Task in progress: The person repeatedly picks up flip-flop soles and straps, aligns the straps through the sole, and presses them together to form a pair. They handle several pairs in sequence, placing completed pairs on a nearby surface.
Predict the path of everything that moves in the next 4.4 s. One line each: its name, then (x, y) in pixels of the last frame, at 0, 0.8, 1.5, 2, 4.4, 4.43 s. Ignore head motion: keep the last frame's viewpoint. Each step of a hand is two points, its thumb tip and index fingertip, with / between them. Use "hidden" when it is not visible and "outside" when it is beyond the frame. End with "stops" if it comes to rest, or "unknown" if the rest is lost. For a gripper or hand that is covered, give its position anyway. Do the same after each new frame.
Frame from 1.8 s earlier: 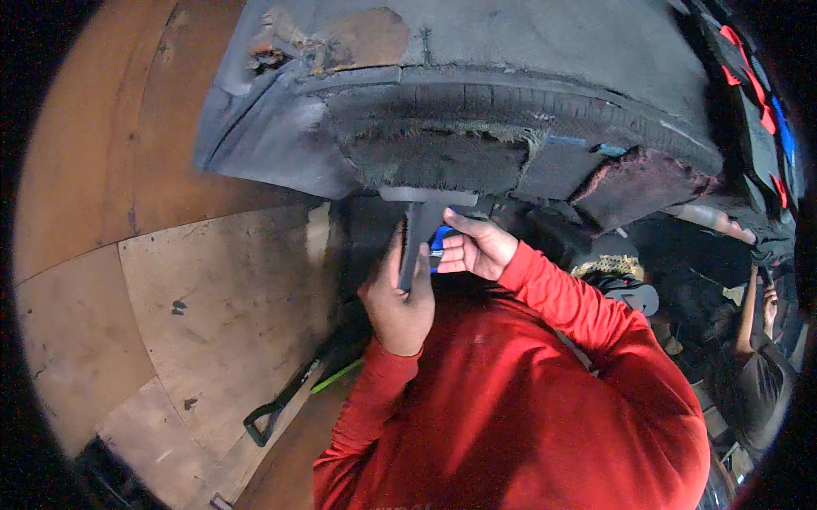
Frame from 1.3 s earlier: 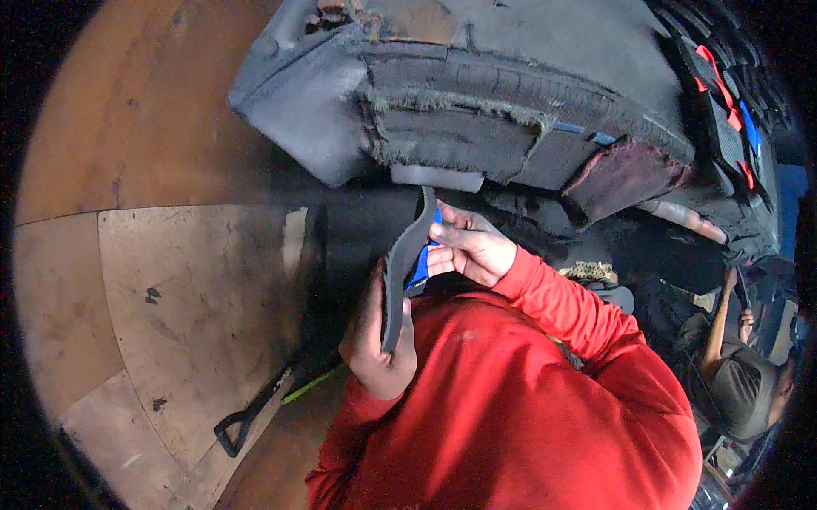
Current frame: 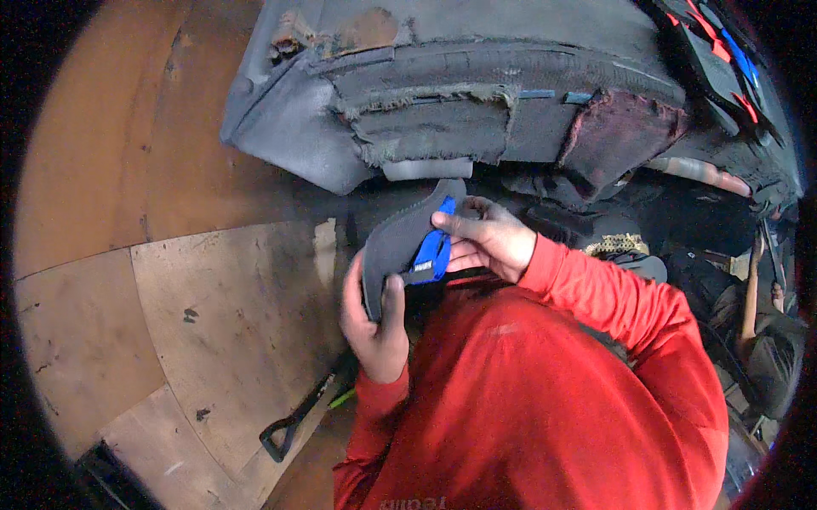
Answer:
black flip-flop with blue strap: (408, 240) (434, 271) (436, 262) (443, 219) (452, 224) (454, 223)
left hand: (391, 274)/(364, 249) (431, 323)/(408, 296) (454, 209)/(442, 194) (446, 219)/(429, 201) (453, 188)/(439, 197) (451, 190)/(439, 195)
right hand: (442, 217)/(436, 215) (444, 276)/(441, 196) (446, 245)/(429, 217) (445, 236)/(441, 211) (439, 255)/(426, 223) (445, 251)/(432, 221)

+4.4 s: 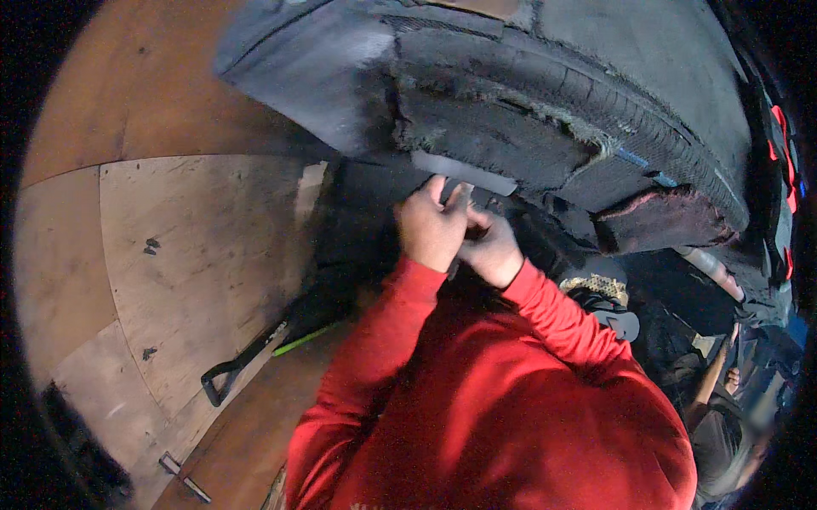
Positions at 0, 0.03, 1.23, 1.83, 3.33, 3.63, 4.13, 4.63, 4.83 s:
black flip-flop with blue strap: (458, 223) (460, 222) (432, 205) (439, 209) (438, 203) (447, 214) (407, 260) (425, 260) (433, 260)
left hand: (474, 187)/(454, 188) (470, 188)/(455, 186) (442, 206)/(432, 199) (445, 215)/(436, 204) (451, 205)/(434, 188) (450, 198)/(441, 193) (377, 302)/(367, 274) (403, 315)/(393, 288) (428, 323)/(408, 289)
right hand: (435, 250)/(430, 211) (442, 247)/(437, 211) (457, 191)/(444, 189) (462, 196)/(443, 202) (452, 192)/(441, 185) (475, 201)/(464, 206) (430, 263)/(458, 202) (449, 251)/(455, 190) (448, 274)/(470, 199)

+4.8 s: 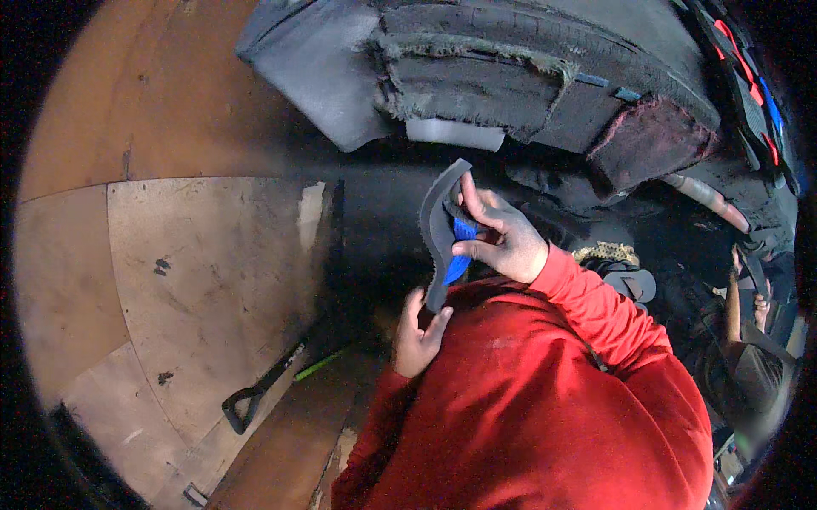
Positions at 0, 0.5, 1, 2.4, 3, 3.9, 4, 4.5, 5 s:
black flip-flop with blue strap: (442, 237) (434, 222) (456, 218) (457, 230) (457, 213) (476, 202) (474, 203) (444, 206) (464, 197)
left hand: (447, 304)/(422, 275) (446, 199)/(426, 168) (473, 168)/(460, 157) (460, 198)/(460, 167) (459, 208)/(448, 168) (466, 207)/(461, 164) (464, 205)/(455, 163) (451, 172)/(434, 169) (440, 208)/(432, 177)
right hand: (458, 247)/(465, 168) (439, 259)/(422, 177) (463, 198)/(447, 169) (461, 226)/(445, 187) (461, 248)/(459, 177) (479, 237)/(475, 185) (468, 240)/(465, 197) (443, 251)/(428, 206) (472, 234)/(448, 209)

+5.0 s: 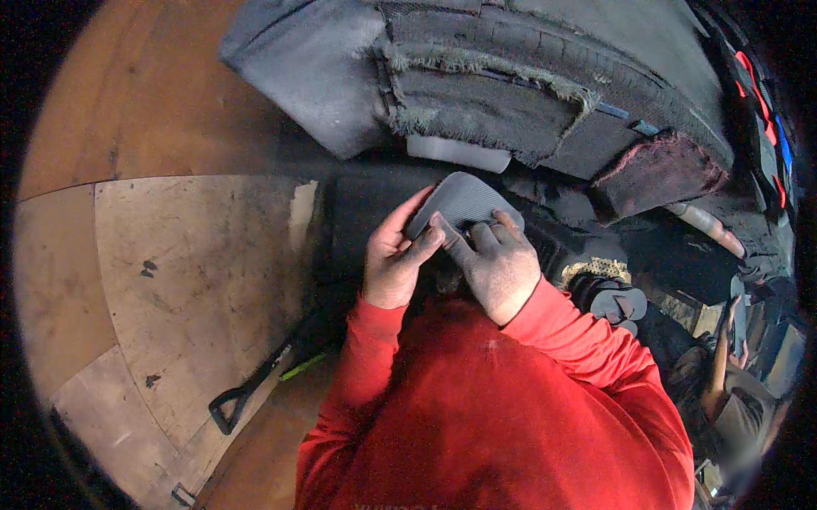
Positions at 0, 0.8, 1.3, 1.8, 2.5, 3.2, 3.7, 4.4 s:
black flip-flop with blue strap: (462, 214) (444, 203) (326, 303) (458, 193) (437, 251) (452, 199) (427, 244) (470, 232)
left hand: (437, 227)/(430, 191) (405, 240)/(400, 214) (351, 246)/(350, 243) (447, 217)/(441, 186) (407, 238)/(415, 217) (429, 216)/(422, 184) (401, 322)/(380, 292) (454, 196)/(446, 191)
right hand: (468, 253)/(444, 225) (448, 252)/(418, 236) (391, 359)/(361, 329) (501, 194)/(477, 184) (462, 208)/(446, 205) (510, 188)/(491, 177) (453, 205)/(440, 196) (506, 267)/(497, 271)

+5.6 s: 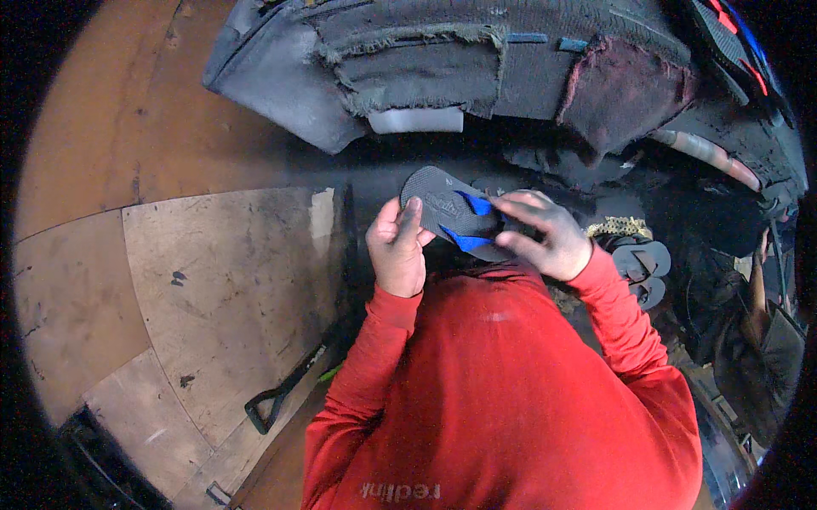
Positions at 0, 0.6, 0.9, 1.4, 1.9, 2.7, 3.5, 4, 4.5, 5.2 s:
black flip-flop with blue strap: (457, 214) (418, 192) (441, 183) (427, 170) (386, 214) (460, 71) outside stops
black flip-flop with blue strap: hidden hidden hidden hidden hidden hidden hidden (477, 225) (439, 168) (449, 176)
left hand: (416, 202)/(422, 192) (417, 158)/(407, 151) (429, 162)/(424, 153) (384, 183)/(376, 169) (357, 284)/(334, 272) (442, 106)/(404, 103) (532, 126)/(535, 103) (457, 199)/(451, 198) (435, 156)/(421, 146) (446, 153)/(433, 153)
right hand: (499, 250)/(492, 198) (413, 228)/(418, 174) (454, 218)/(443, 159) (454, 216)/(399, 162) (413, 253)/(361, 248) (498, 153)/(493, 124) unknown

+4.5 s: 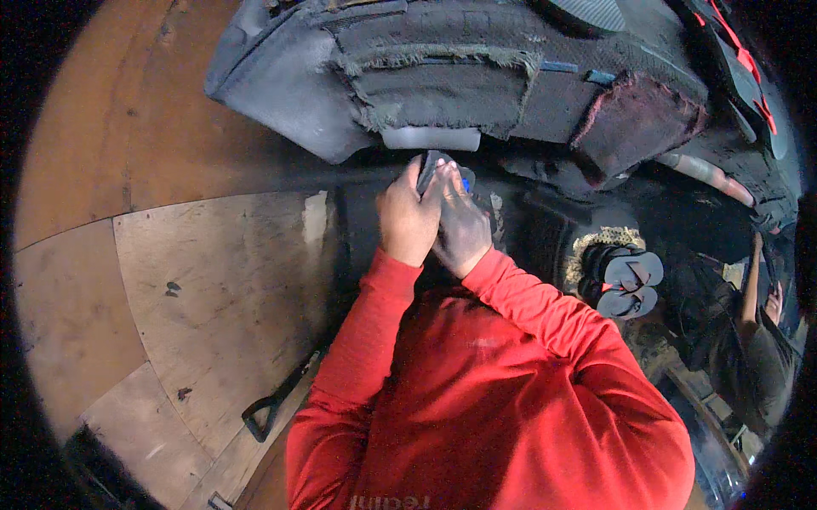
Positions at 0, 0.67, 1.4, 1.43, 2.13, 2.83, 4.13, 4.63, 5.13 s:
black flip-flop with blue strap: (444, 181) (453, 189) (415, 207) (412, 204) (416, 191) (416, 210) (438, 191) (428, 181) (428, 227)
left hand: (442, 171)/(427, 158) (452, 167)/(438, 166) (419, 222)/(393, 196) (416, 215)/(389, 190) (419, 193)/(402, 173) (410, 239)/(392, 209) (420, 186)/(412, 178) (427, 189)/(404, 170) (438, 237)/(412, 197)
right hand: (428, 221)/(434, 174) (439, 230)/(441, 197) (436, 176)/(426, 161) (430, 173)/(419, 162) (439, 171)/(427, 168) (438, 188)/(422, 181) (466, 168)/(466, 171) (447, 167)/(435, 164) (438, 241)/(439, 168)

